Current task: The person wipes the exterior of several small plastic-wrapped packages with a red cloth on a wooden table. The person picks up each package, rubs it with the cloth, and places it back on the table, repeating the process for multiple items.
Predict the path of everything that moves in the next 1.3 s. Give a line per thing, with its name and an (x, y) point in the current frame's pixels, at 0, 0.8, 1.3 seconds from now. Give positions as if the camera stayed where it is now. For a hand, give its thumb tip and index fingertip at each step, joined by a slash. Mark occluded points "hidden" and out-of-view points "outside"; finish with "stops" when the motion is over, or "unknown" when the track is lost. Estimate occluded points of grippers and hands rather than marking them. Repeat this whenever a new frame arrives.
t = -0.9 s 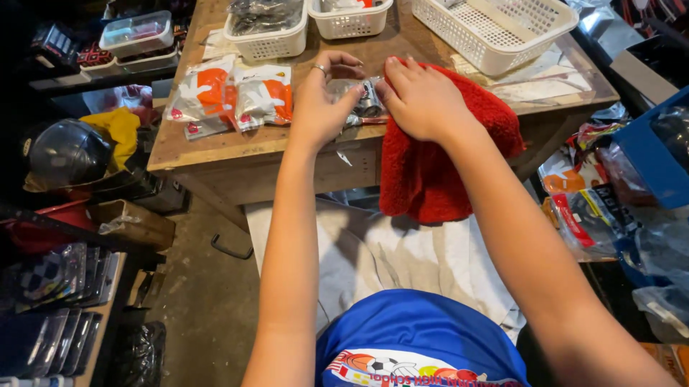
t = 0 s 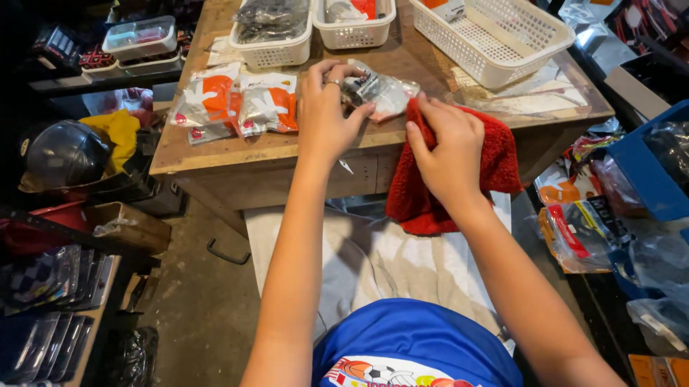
red cloth: (463, 167) (452, 143) (453, 156)
left hand: (370, 108)/(358, 76) (367, 114)/(362, 60) (370, 115)/(362, 56)
right hand: (411, 128)/(418, 98) (374, 106)/(395, 77) (406, 139)/(401, 116)

